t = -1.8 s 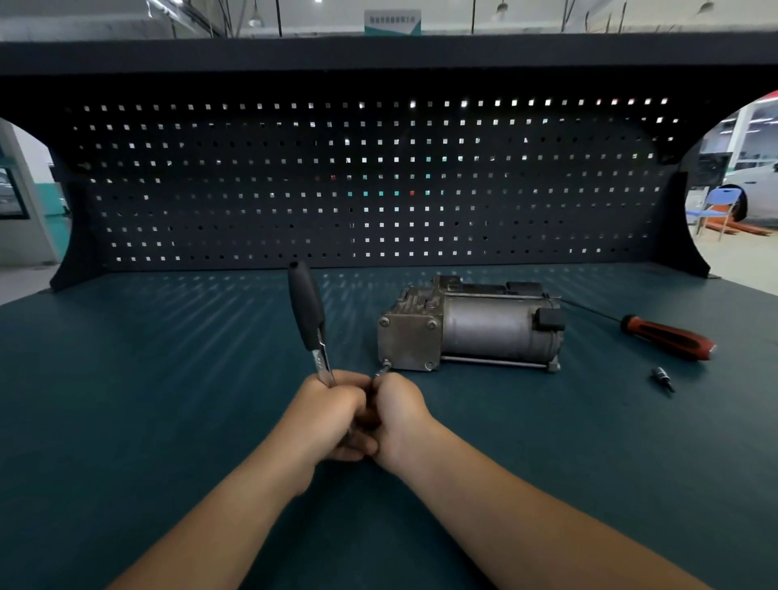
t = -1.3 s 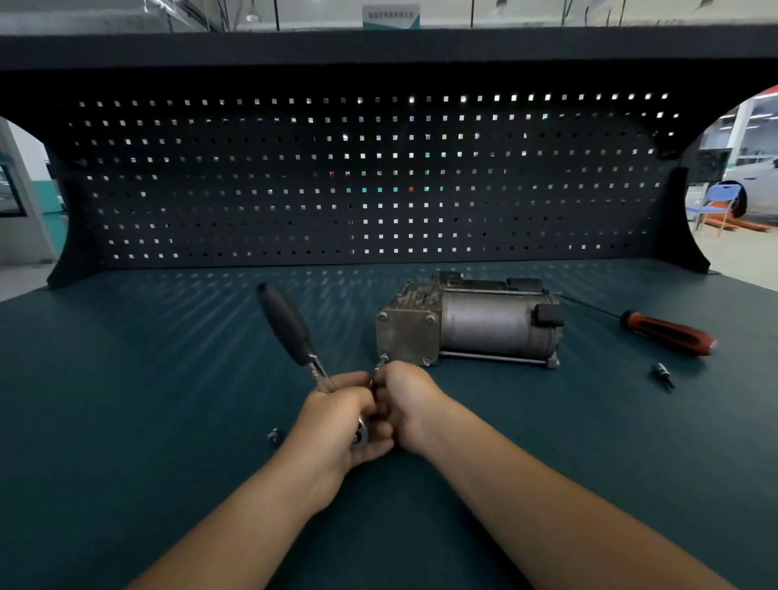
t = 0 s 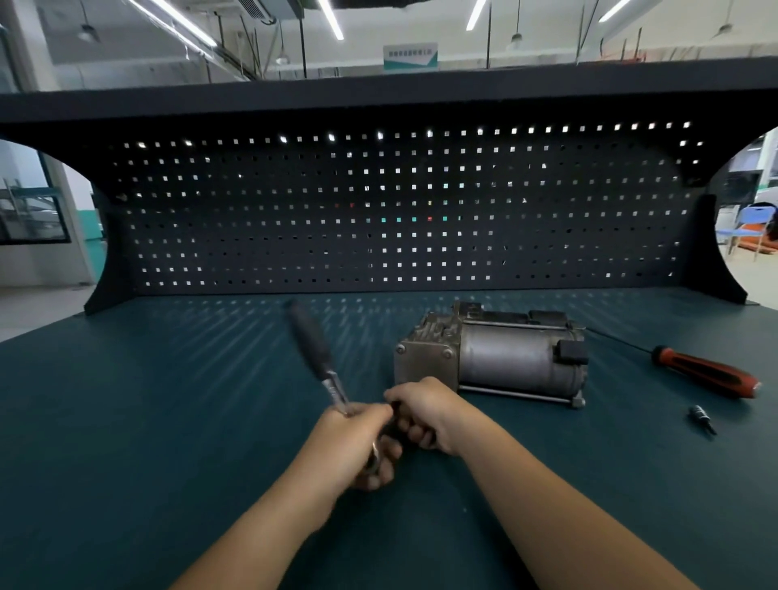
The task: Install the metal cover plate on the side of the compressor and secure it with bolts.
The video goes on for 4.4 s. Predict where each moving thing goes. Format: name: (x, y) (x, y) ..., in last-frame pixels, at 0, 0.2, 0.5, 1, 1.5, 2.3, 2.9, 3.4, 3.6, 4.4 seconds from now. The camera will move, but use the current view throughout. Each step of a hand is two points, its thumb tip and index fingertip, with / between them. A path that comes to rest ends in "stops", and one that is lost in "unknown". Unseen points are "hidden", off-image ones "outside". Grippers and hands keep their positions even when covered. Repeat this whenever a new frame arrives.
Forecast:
ratchet wrench with black handle: (331, 381) (450, 469) (313, 381) (440, 427) (387, 395) (332, 387) (344, 372) (430, 470) (420, 414) (334, 363)
left hand: (383, 410)/(394, 426) (406, 431)/(393, 391) (379, 379)/(390, 403) (430, 426)/(417, 406) (410, 424)/(398, 456) (368, 375)/(396, 397) (395, 416)/(384, 393) (371, 432)/(407, 399) (392, 435)/(405, 404) (371, 414)/(380, 399)
right hand: (384, 396)/(388, 412) (377, 394)/(389, 417) (382, 395)/(385, 407) (381, 395)/(389, 405) (383, 390)/(392, 407) (385, 396)/(381, 401) (386, 394)/(381, 403) (377, 397)/(384, 409) (387, 410)/(385, 428) (386, 392)/(384, 410)

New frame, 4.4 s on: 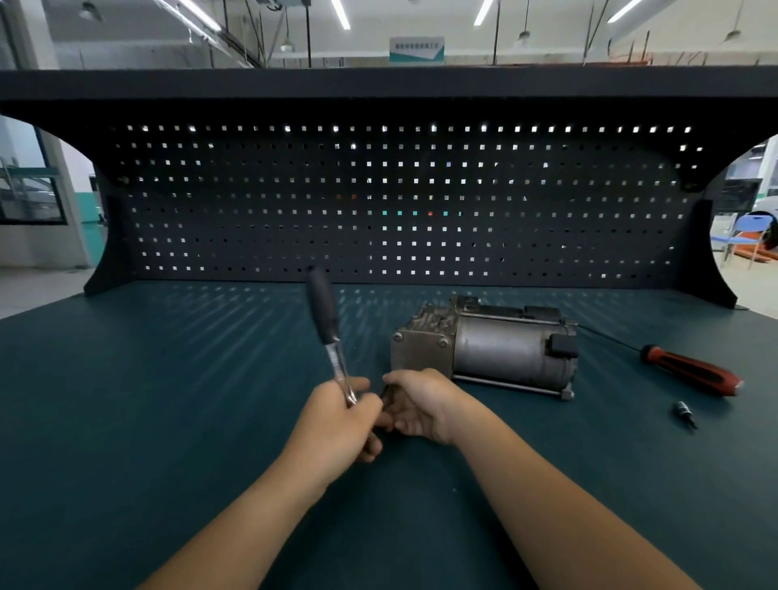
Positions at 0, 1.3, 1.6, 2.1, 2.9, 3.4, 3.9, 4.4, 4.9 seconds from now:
ratchet wrench with black handle: (333, 347) (288, 379) (364, 372) (331, 366) (409, 456) (277, 382) (344, 371) (318, 357) (257, 389)
left hand: (368, 397)/(377, 383) (366, 406)/(373, 399) (365, 413)/(380, 397) (363, 412)/(376, 391) (359, 432)/(388, 413) (345, 378)/(354, 387) (358, 421)/(371, 424) (369, 394)/(370, 401) (331, 385)/(330, 385)
right hand: (382, 378)/(380, 395) (379, 380)/(380, 402) (385, 386)/(383, 406) (387, 381)/(379, 401) (381, 386)/(382, 404) (379, 381)/(376, 402) (375, 384)/(377, 409) stops

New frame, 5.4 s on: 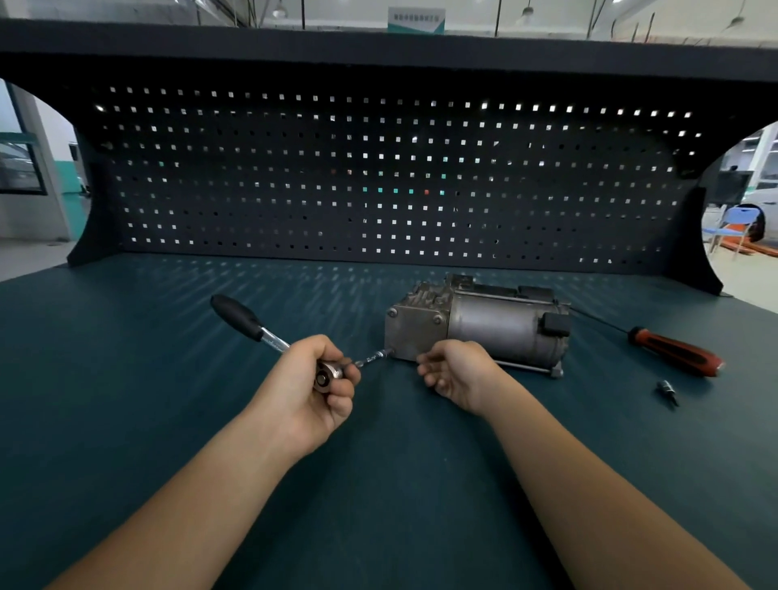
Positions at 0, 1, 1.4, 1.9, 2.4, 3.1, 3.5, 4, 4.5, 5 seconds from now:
ratchet wrench with black handle: (270, 339) (267, 352) (266, 349) (371, 364) (324, 338) (405, 407) (270, 354) (411, 402) (289, 336) (324, 332)
left hand: (344, 360)/(346, 360) (340, 361)/(333, 365) (338, 360)/(336, 361) (365, 391)/(379, 384) (361, 376)/(371, 369) (363, 378)/(381, 359) (330, 346)/(343, 361) (361, 397)/(390, 396) (353, 342)/(361, 361) (370, 378)/(373, 364)
right hand: (429, 360)/(419, 364) (426, 355)/(419, 362) (426, 356)/(419, 361) (425, 355)/(419, 360) (451, 330)/(444, 341) (454, 336)/(450, 335) (455, 339)/(449, 339) (452, 339)/(447, 341) stops

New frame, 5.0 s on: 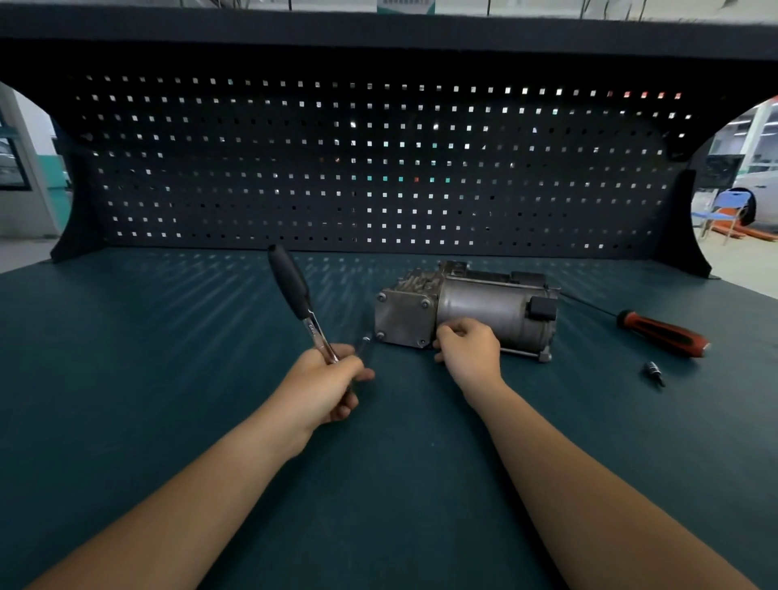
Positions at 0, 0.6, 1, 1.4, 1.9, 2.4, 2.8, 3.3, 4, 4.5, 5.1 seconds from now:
ratchet wrench with black handle: (310, 321) (282, 322) (272, 316) (275, 321) (258, 349) (338, 314) (400, 394) (252, 367) (275, 327) (277, 329) (273, 336)
left hand: (357, 366)/(360, 352) (348, 363)/(351, 359) (333, 366)/(348, 357) (336, 369)/(349, 360) (335, 366)/(345, 355) (357, 358)/(358, 350) (366, 383)/(369, 374) (302, 324)/(336, 335) (348, 352)/(355, 351) (349, 355)/(359, 354) (346, 358)/(357, 358)
right hand: (442, 328)/(433, 332) (371, 355)/(350, 332) (358, 385)/(342, 333) (359, 380)/(346, 340) (357, 381)/(342, 346) (363, 382)/(340, 358) (431, 356)/(410, 338) (435, 356)/(412, 335) (392, 377)/(360, 332) (379, 384)/(346, 336) (373, 384)/(344, 341)

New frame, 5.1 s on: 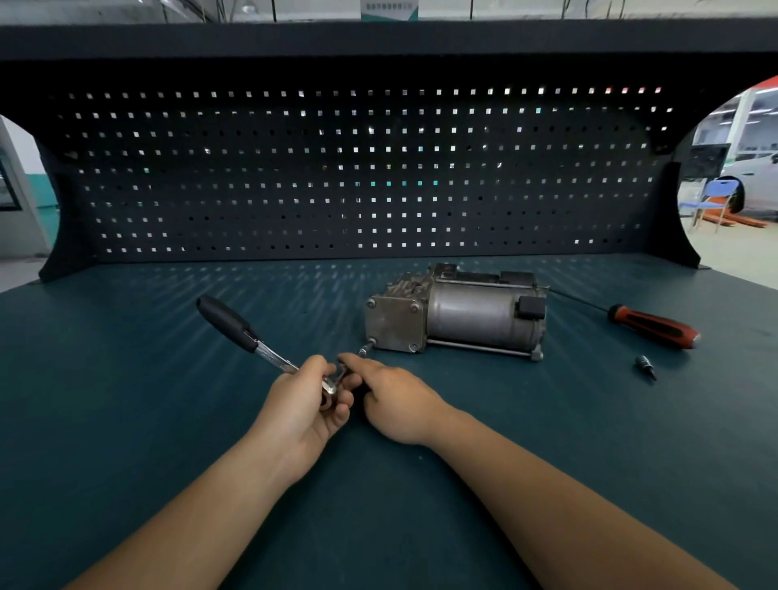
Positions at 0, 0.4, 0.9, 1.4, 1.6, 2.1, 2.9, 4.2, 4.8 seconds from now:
ratchet wrench with black handle: (261, 349) (296, 332) (314, 337) (404, 400) (332, 326) (260, 327) (252, 352) (343, 336) (317, 322)
left hand: (337, 368)/(347, 367) (334, 369)/(348, 368) (343, 370)/(354, 369) (366, 374)/(368, 361) (349, 351)/(358, 355) (317, 355)/(320, 356) (329, 352)/(326, 352) (339, 369)/(361, 358) (341, 368)/(358, 355)
right hand: (366, 392)/(335, 350) (367, 390)/(336, 358) (407, 326)/(398, 285) (459, 334)/(454, 277) (445, 344)/(455, 279) (444, 335)/(452, 279) stops

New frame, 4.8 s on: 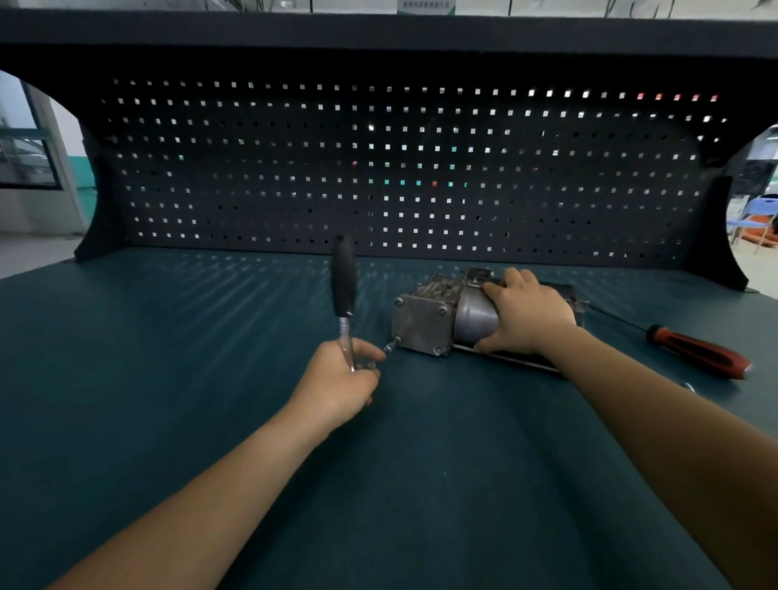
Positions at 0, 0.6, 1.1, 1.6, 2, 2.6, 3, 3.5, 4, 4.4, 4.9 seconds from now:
ratchet wrench with black handle: (344, 321) (279, 338) (366, 334) (285, 349) (305, 333) (218, 309) (178, 287) (340, 318) (374, 295) (374, 312) (335, 349)
small steel bolt: (289, 418) (289, 418) (289, 418) (289, 418) (289, 418) (289, 418) (372, 390) (457, 362) (448, 357) (451, 364) (452, 363)
left hand: (365, 370)/(384, 358) (355, 366)/(366, 341) (379, 389)/(402, 382) (373, 354)/(376, 352) (376, 394)/(400, 370) (317, 330)/(320, 314) (256, 305)/(261, 294) (354, 323)/(370, 315) (399, 295)/(412, 290) (397, 304)/(411, 298) (372, 351)/(393, 356)
right hand: (468, 341)/(480, 283) (469, 342)/(481, 285) (471, 343)/(483, 287) (474, 344)/(483, 282) (476, 344)/(483, 283) (464, 342)/(483, 278) (282, 408)/(308, 409) (461, 366)/(462, 358) (448, 360)/(449, 353) (448, 364)/(454, 363) (450, 357)/(456, 363)

